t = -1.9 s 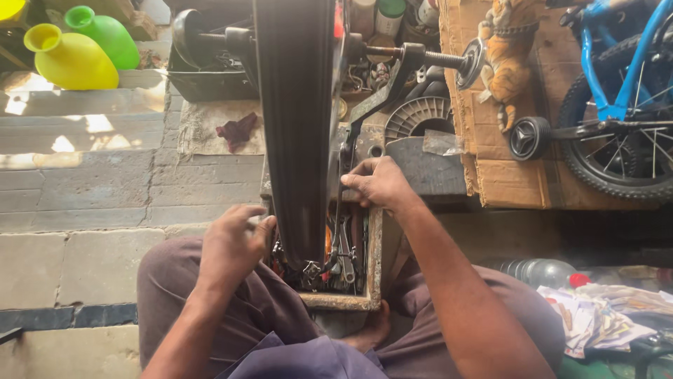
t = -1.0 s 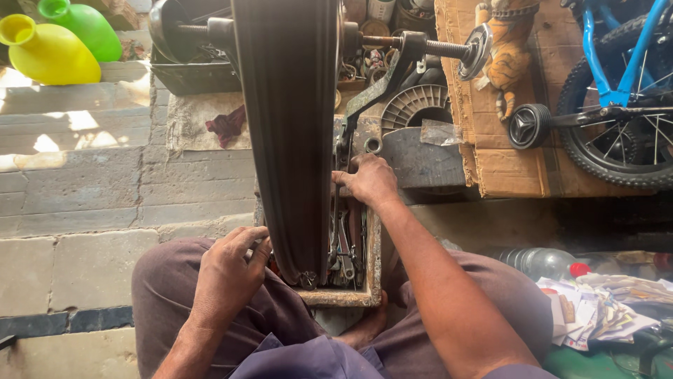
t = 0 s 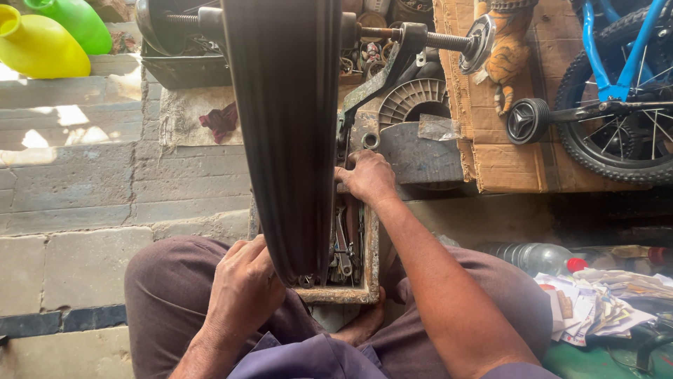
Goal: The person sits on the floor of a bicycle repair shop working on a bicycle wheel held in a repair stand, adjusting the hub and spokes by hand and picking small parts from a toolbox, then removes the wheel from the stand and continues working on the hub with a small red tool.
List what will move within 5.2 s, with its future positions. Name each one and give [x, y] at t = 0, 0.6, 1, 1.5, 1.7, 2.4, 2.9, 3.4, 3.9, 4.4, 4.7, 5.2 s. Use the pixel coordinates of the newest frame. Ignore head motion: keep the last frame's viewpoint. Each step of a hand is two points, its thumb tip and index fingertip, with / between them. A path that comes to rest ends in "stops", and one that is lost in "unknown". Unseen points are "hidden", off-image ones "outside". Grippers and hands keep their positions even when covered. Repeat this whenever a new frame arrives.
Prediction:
black spoked bicycle wheel: [287, 116] [282, 116] [276, 117] [270, 120] [267, 120] [260, 126] [257, 127] [256, 132] [255, 132] [252, 133] [252, 133] [256, 141]
left hand: [281, 260]/[285, 254] [290, 261]/[291, 260] [285, 265]/[290, 265] [291, 266]/[288, 267] [293, 268]/[290, 267] [300, 274]/[295, 270] [302, 271]/[295, 268] [300, 276]/[296, 270] [300, 278]/[296, 271] [300, 280]/[297, 273] [301, 278]/[296, 272] [312, 297]/[285, 261]

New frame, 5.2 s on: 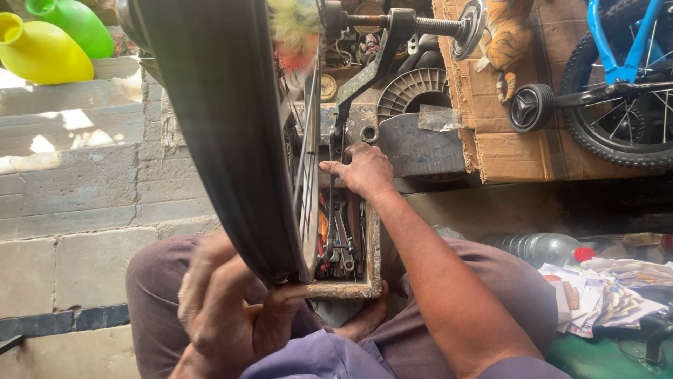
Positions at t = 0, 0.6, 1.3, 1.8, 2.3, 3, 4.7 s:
black spoked bicycle wheel: [242, 116] [239, 110] [237, 111] [239, 120] [258, 118] [279, 108] [256, 109]
left hand: [306, 283]/[277, 246] [264, 240]/[199, 165] [252, 197]/[188, 124] [243, 181]/[187, 106] [216, 162]/[167, 73] [190, 133]/[160, 42] [268, 188]/[275, 179]
right hand: [319, 167]/[350, 154] [334, 162]/[355, 153] [312, 190]/[306, 176] [301, 185]/[320, 195] [308, 207]/[293, 194] [311, 187]/[321, 181] [364, 129]/[362, 116]

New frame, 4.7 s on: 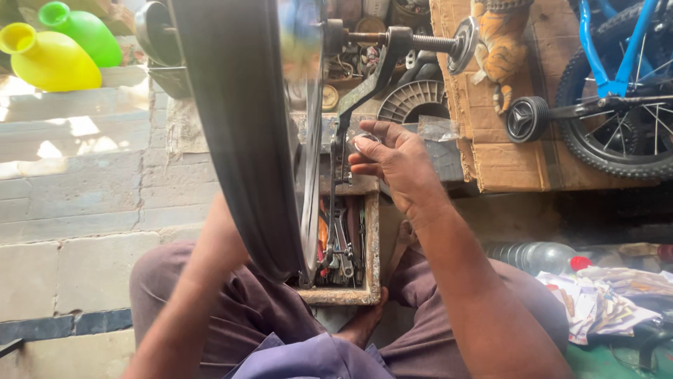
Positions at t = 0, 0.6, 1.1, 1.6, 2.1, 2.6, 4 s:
black spoked bicycle wheel: [258, 121] [254, 123] [252, 124] [256, 119] [237, 123] [283, 131] [282, 123]
small round metal spoke key: [365, 142] [359, 150] [353, 154] [353, 160] hidden hidden [368, 166]
left hand: [269, 196]/[275, 187] [230, 231]/[226, 225] [230, 229]/[224, 224] [275, 9]/[277, 17] [251, 214]/[252, 207] [250, 221]/[245, 222] [251, 222]/[247, 210]
right hand: [361, 140]/[360, 127] [356, 141]/[355, 130] [352, 143]/[349, 134] [350, 144]/[346, 139] [332, 175]/[337, 180] [335, 222]/[340, 212] [362, 168]/[361, 155]

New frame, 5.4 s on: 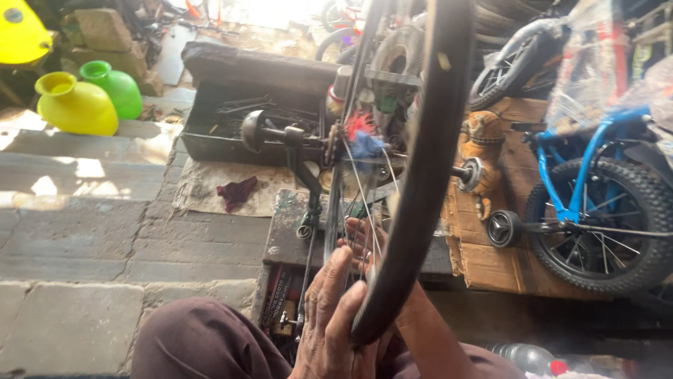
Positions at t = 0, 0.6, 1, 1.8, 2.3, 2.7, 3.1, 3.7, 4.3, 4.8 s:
black spoked bicycle wheel: [397, 147] [325, 174] [322, 173] [418, 152] [408, 158] [394, 160] [388, 163] [377, 170] [362, 173] [381, 170]
left hand: [391, 310]/[356, 273] [287, 101]/[270, 111] [282, 105]/[260, 134] [295, 105]/[271, 112] [292, 101]/[271, 114] [289, 103]/[269, 116] [290, 107]/[271, 123] [289, 101]/[277, 119] [289, 113]/[274, 121] [367, 120]/[342, 110]
right hand: [365, 228]/[350, 224] [334, 243]/[326, 242] [361, 224]/[350, 228] [377, 203]/[369, 194] [365, 194]/[356, 192] [355, 198]/[354, 192] [354, 195]/[351, 193] [369, 204]/[370, 200] [477, 148]/[447, 158] [475, 157]/[452, 158]

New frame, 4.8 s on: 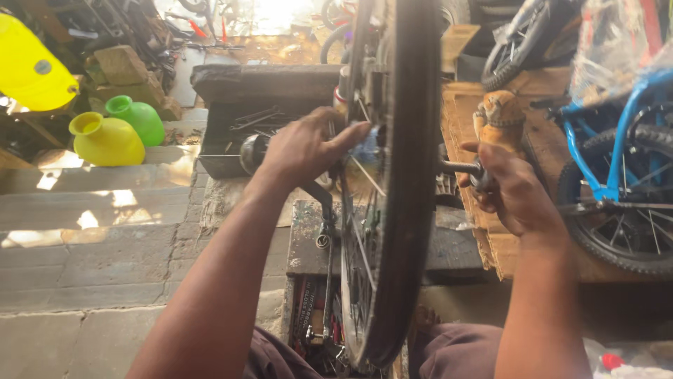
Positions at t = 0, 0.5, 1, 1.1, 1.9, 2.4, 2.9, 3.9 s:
black spoked bicycle wheel: [391, 174] [388, 172] [382, 176] [381, 176] [384, 171] [391, 166] [387, 163] [380, 166]
left hand: [367, 128]/[342, 119] [368, 126]/[341, 146] [368, 128]/[341, 148] [368, 127]/[341, 147] [366, 128]/[339, 151] [363, 131]/[333, 156] [361, 131]/[331, 158] [361, 142]/[329, 144]
right hand: [489, 150]/[466, 152] [500, 170]/[483, 151] [505, 155]/[474, 151] [502, 163]/[480, 149] [501, 160]/[471, 151] [486, 156]/[486, 162] [382, 209]/[383, 192] [368, 206]/[364, 200]

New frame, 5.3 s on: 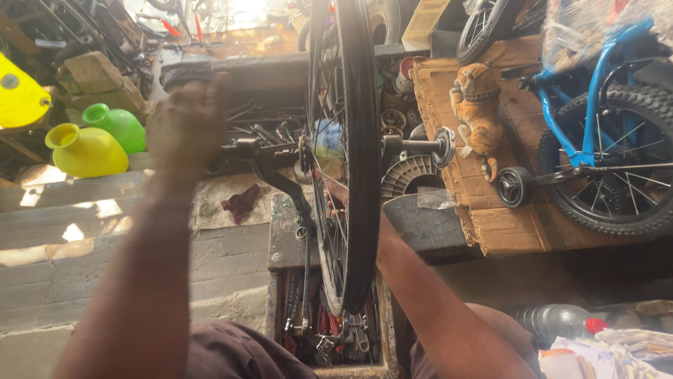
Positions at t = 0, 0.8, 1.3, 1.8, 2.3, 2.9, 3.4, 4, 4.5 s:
left hand: [226, 76]/[215, 103] [197, 134]/[215, 139] [181, 129]/[202, 130] [189, 133]/[201, 141] [191, 123]/[211, 123] [191, 119]/[218, 137] [189, 132]/[207, 114] [197, 136]/[218, 140] [190, 133]/[213, 132]

